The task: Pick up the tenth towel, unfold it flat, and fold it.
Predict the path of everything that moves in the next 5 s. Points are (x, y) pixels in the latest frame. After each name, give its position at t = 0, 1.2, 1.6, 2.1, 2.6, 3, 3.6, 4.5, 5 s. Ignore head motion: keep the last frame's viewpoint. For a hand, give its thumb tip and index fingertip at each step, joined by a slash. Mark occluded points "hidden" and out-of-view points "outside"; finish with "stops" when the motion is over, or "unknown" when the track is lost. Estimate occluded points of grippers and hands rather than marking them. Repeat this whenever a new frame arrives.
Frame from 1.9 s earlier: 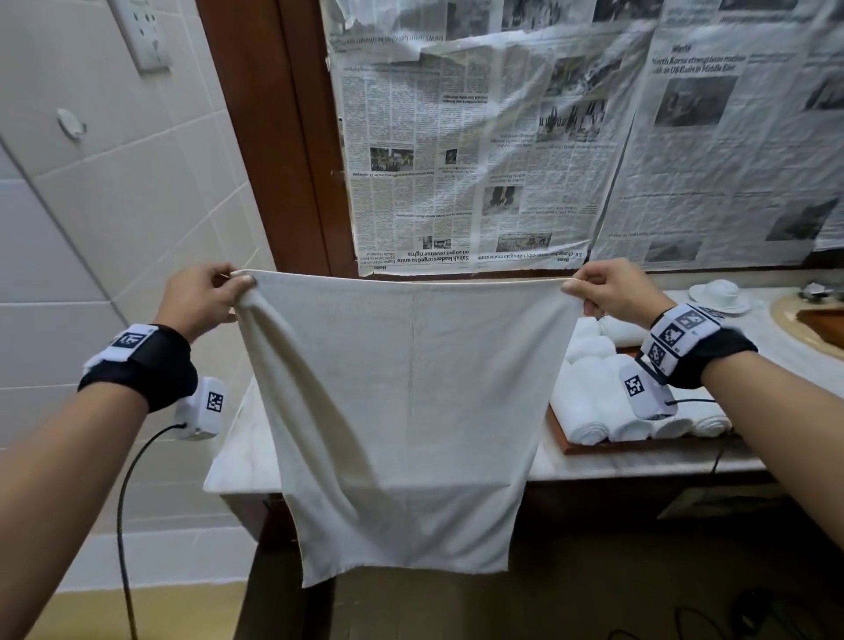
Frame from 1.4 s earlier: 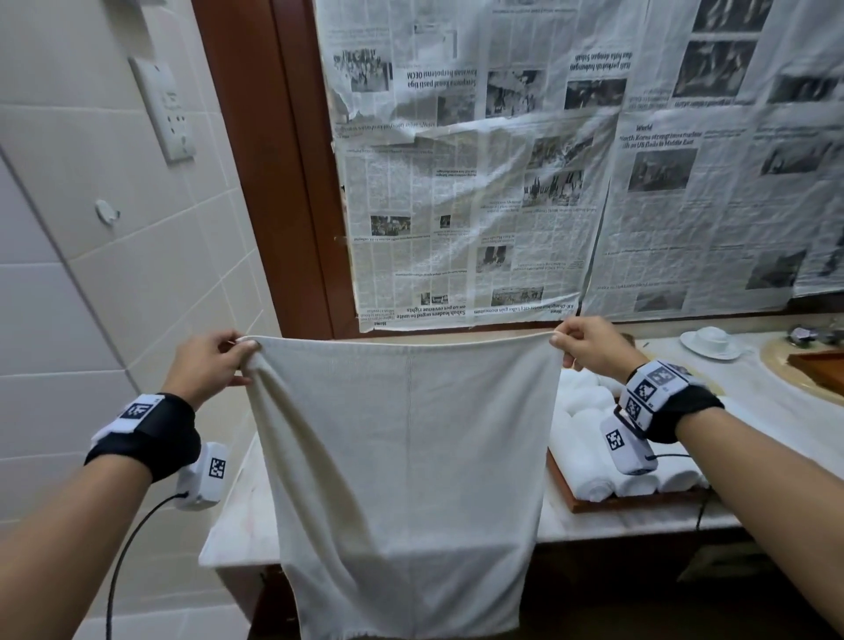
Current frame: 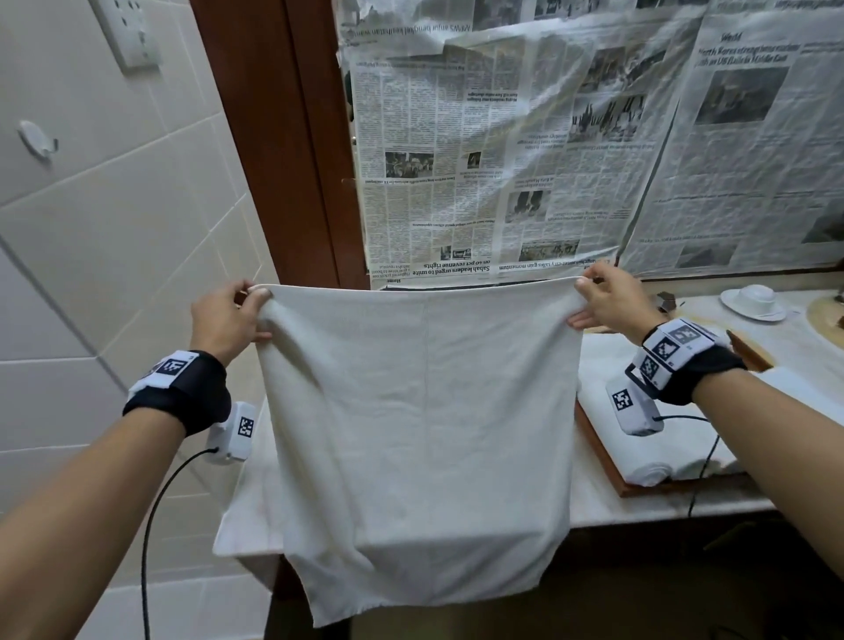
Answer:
white towel: (425, 442) (430, 418) stops
left hand: (266, 287)/(267, 295) (338, 315)/(338, 320) (347, 325)/(339, 321) (416, 341)/(415, 328) (419, 357)/(414, 347) (376, 373)/(364, 361) (365, 399)/(353, 383) (459, 364)/(451, 356) (526, 337)/(512, 335)
right hand: (578, 279)/(577, 285) (505, 307)/(506, 310) (499, 311)/(510, 303) (430, 344)/(430, 330) (436, 370)/(439, 364) (481, 363)/(489, 351) (492, 385)/(499, 370) (538, 414)/(547, 399) (540, 424)/(539, 409)

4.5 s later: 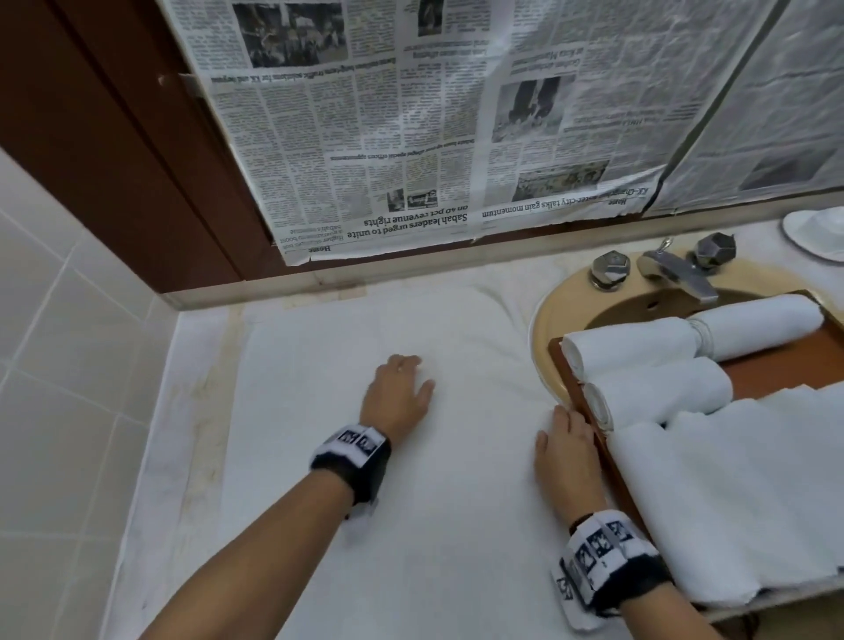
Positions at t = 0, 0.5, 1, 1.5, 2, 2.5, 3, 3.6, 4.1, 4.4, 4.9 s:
white towel: (402, 482) (402, 482) (409, 439) (378, 458) (365, 455) (360, 466) (360, 471) (361, 477) (383, 485) (438, 460) (443, 457)
left hand: (429, 385)/(416, 365) (523, 320)/(503, 313) (519, 291)/(515, 301) (370, 289)/(375, 296) (270, 353)/(273, 354) (281, 387)/(272, 386) (267, 385)/(269, 387) (267, 436)/(262, 435) (299, 447)/(295, 441) (354, 421)/(353, 417) (353, 391)/(349, 399)
right hand: (544, 449)/(557, 424) (546, 456)/(546, 439) (559, 399)/(568, 394) (408, 393)/(405, 387) (285, 450)/(287, 444) (292, 461)/(290, 451) (324, 524)/(340, 534) (255, 564)/(260, 557) (400, 463)/(413, 421) (465, 428)/(470, 388) (431, 541)/(441, 543)

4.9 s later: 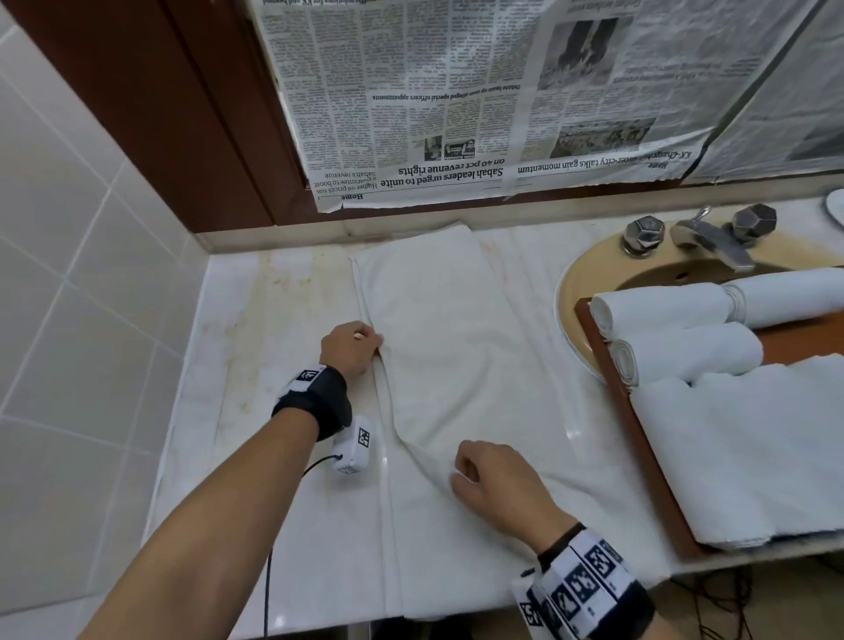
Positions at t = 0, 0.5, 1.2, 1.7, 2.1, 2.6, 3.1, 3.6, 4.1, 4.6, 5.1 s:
white towel: (462, 409) (456, 417) (448, 423) (438, 399) (438, 399) (438, 399) (447, 398) (445, 405) (439, 413) (437, 418) (436, 421)
left hand: (380, 337)/(376, 345) (357, 353)/(358, 369) (358, 338)/(353, 332) (354, 309)/(343, 285) (357, 280)/(343, 263) (381, 351)/(376, 323) (395, 481)/(367, 479) (370, 502)/(367, 494) (354, 508)/(369, 504) (393, 555)/(389, 511) (411, 477)/(398, 432)
right hand: (454, 475)/(464, 477) (397, 549)/(396, 526) (385, 504)/(389, 485) (434, 338)/(436, 309) (448, 317)/(460, 289) (450, 378)/(458, 344) (463, 544)/(467, 502) (453, 607)/(463, 603) outside (521, 598)/(526, 564) (493, 455)/(494, 417)

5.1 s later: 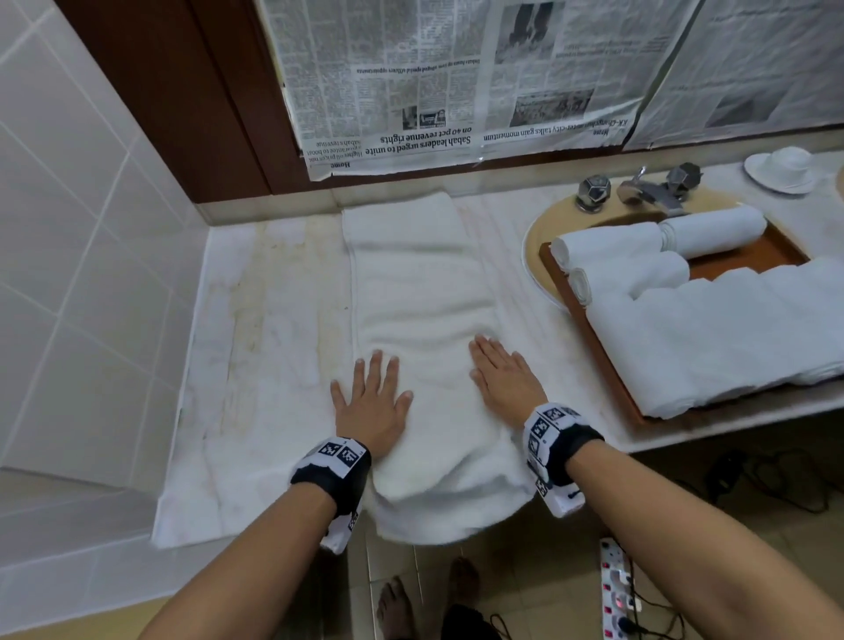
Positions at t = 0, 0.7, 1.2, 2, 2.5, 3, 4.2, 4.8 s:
white towel: (425, 363) (427, 338) (432, 338) (435, 346) (437, 347) (432, 346) (423, 317) (424, 323)
left hand: (406, 391)/(392, 358) (420, 383)/(417, 388) (422, 446)/(420, 442) (413, 459)/(415, 464) (419, 469)/(411, 477) (417, 470)/(412, 432) (419, 334)/(412, 310) (401, 386)/(394, 354)
right hand: (475, 369)/(474, 342) (505, 394)/(494, 382) (514, 432)/(519, 429) (524, 491)/(524, 477) (518, 499)/(532, 487) (529, 484)/(535, 471) (426, 331)/(420, 310) (478, 386)/(475, 354)

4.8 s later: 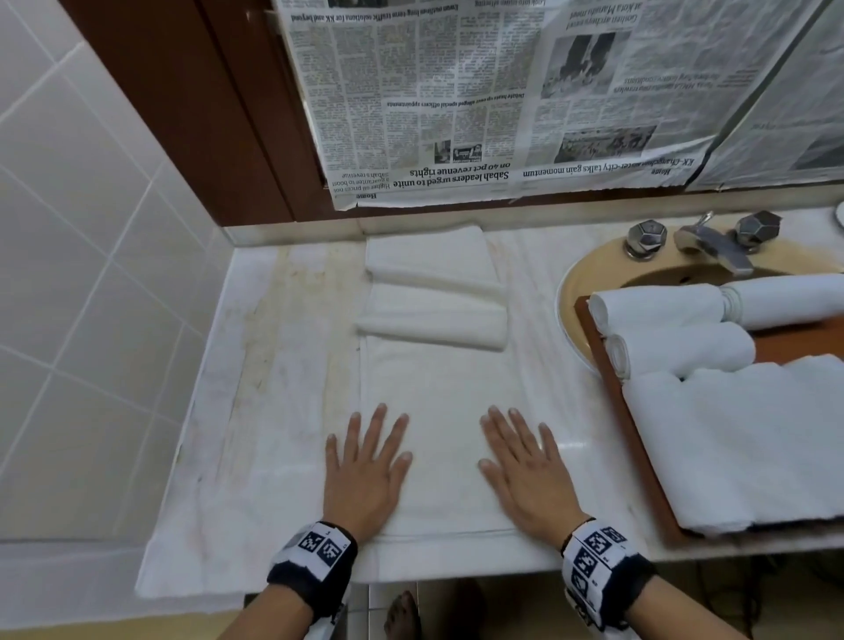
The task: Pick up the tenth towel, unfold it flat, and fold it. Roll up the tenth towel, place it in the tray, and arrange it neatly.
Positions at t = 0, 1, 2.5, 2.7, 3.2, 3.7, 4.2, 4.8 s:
white towel: (435, 383) (443, 388) (437, 382) (437, 383) (442, 387) (444, 389) stops
left hand: (403, 454)/(400, 413) (399, 519)/(398, 515) (371, 507)/(389, 491) (398, 533)/(399, 498) (387, 494)/(384, 481) (404, 520)/(397, 503) (387, 505)/(399, 482) (407, 517)/(406, 492)
right hand: (488, 460)/(490, 419) (507, 488)/(506, 488) (527, 494)/(515, 482) (516, 515)/(518, 496) (518, 499)/(501, 483) (506, 496)/(503, 482) (512, 498)/(500, 481) (508, 513)/(500, 492)

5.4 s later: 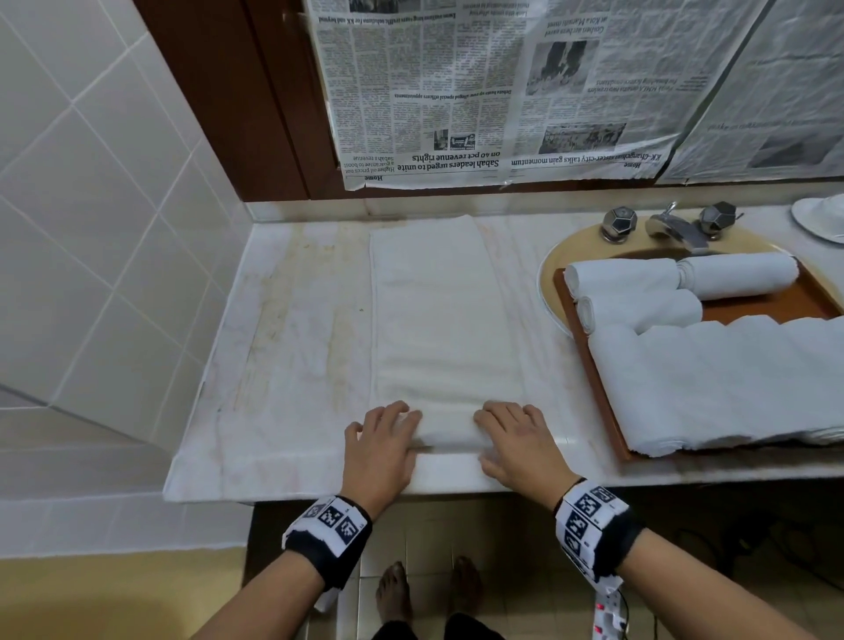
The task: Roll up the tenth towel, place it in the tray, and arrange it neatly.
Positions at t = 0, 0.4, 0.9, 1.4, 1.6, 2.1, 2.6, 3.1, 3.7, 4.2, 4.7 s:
white towel: (438, 343) (439, 338) (441, 339) (440, 347) (441, 343) (436, 344) (439, 350) (438, 341) (428, 336) (420, 334) (430, 353)
left hand: (412, 468)/(417, 427) (416, 424)/(416, 390) (422, 409)/(418, 384) (415, 401)/(405, 399) (418, 403)/(417, 387) (402, 386)/(390, 393) (420, 394)/(414, 395) (434, 394)/(426, 379) (428, 372)/(420, 353) (422, 353)/(413, 348) (425, 368)/(423, 362)
right hand: (488, 466)/(483, 430) (479, 412)/(477, 404) (489, 399)/(479, 393) (480, 413)/(479, 404) (481, 398)/(477, 396) (475, 419)/(472, 393) (474, 393)/(474, 384) (463, 394)/(462, 375) (449, 375)/(450, 358) (446, 375)/(451, 341) (452, 400)/(452, 365)

